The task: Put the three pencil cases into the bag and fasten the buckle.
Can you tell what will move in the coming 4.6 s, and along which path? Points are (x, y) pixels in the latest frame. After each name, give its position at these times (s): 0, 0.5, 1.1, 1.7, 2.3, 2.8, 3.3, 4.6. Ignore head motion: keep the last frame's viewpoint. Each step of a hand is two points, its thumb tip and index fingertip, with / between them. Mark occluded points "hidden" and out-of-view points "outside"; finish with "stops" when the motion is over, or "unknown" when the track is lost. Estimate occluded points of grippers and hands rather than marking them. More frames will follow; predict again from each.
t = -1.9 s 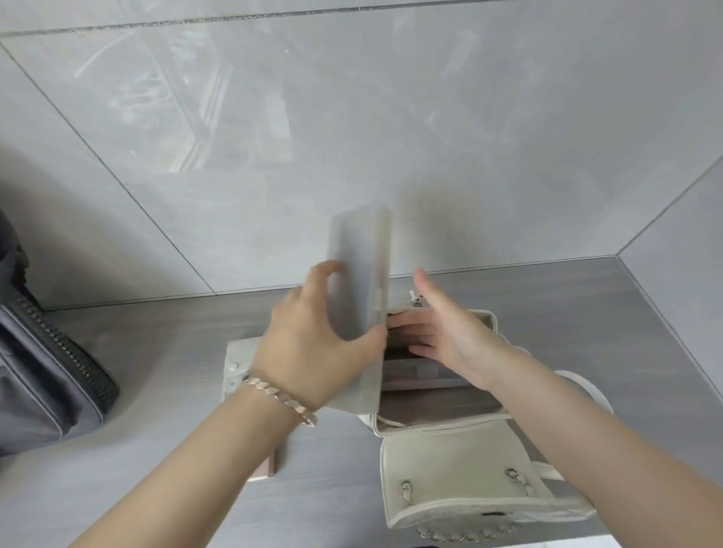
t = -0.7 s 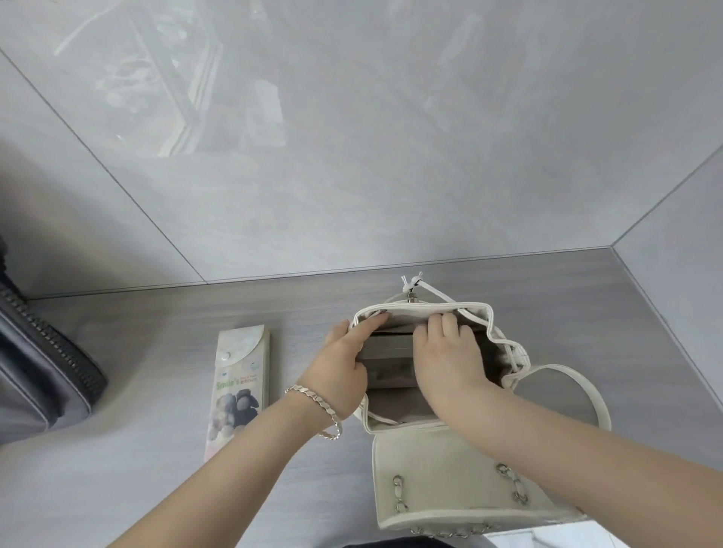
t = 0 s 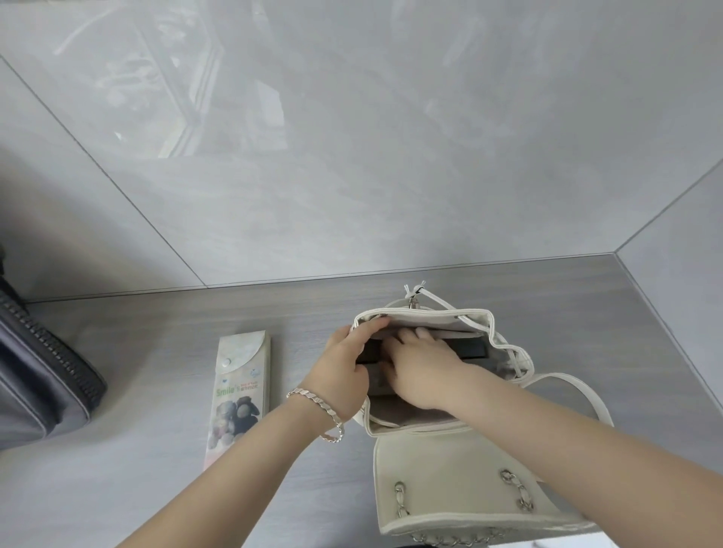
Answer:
translucent gray pencil case: (458, 348) (399, 348) (422, 350) hidden hidden hidden hidden hidden
white and pink printed pencil case: (238, 400) (238, 400) (295, 347) (435, 371) (448, 364) (433, 347) (427, 359) (426, 383)
white quilted backpack: (441, 409) (441, 409) (441, 409) (450, 406) (456, 405) (456, 388) (452, 401) (442, 421)
left hand: (348, 363)/(387, 313) (356, 371)/(384, 334) (318, 362)/(295, 292) (427, 404)/(472, 343) (448, 408)/(414, 346) (365, 348)/(346, 335) (384, 421)/(353, 405) (348, 362)/(356, 341)
right hand: (380, 360)/(383, 340) (408, 342)/(425, 355) (477, 350)/(478, 306) (497, 335)/(491, 337) (427, 400)/(425, 308) (410, 386)/(391, 301) (411, 404)/(399, 323) (397, 328)/(421, 316)

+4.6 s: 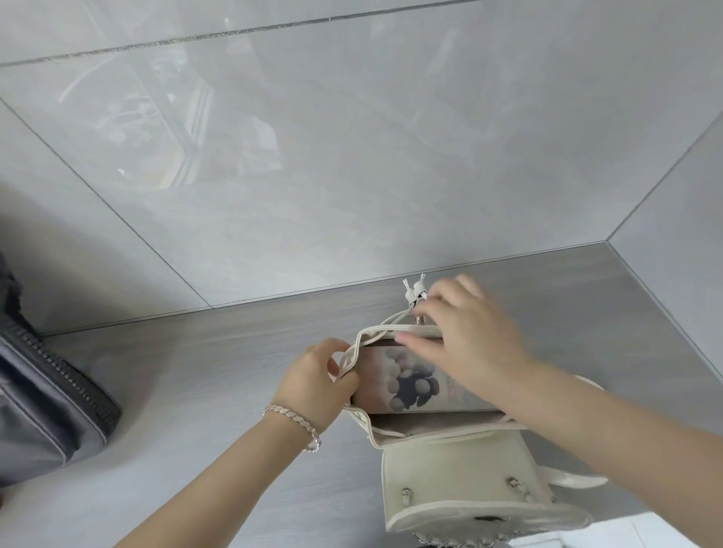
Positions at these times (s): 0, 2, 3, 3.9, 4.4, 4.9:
white quilted backpack: (443, 416) (394, 353) (395, 363) (392, 360) (392, 360) (389, 355)
left hand: (349, 366)/(356, 346) (397, 403)/(424, 355) (429, 386)/(413, 381) (443, 385)/(436, 387) (334, 348)/(332, 334) (396, 346)/(397, 360)
right hand: (392, 329)/(415, 316) (402, 406)/(445, 418) (394, 407)/(396, 403) (401, 397)/(411, 404) (399, 387)/(414, 373) (409, 442)/(418, 424)

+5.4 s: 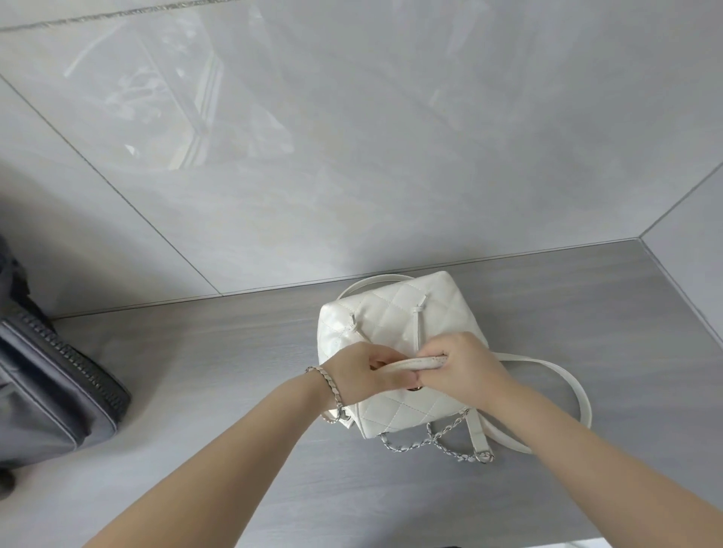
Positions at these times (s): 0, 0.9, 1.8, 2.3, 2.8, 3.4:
white quilted backpack: (402, 353) (404, 355) (405, 357) (405, 353) (436, 337) (537, 316)
left hand: (420, 378)/(424, 376) (408, 361)/(405, 361) (413, 361)/(406, 361) (383, 377)/(360, 385) (426, 353)/(390, 357) (519, 357)/(489, 350)
right hand: (402, 377)/(419, 386) (405, 392)/(408, 366) (406, 377)/(413, 388) (475, 385)/(460, 396) (490, 431)/(502, 441) (603, 406)/(634, 415)

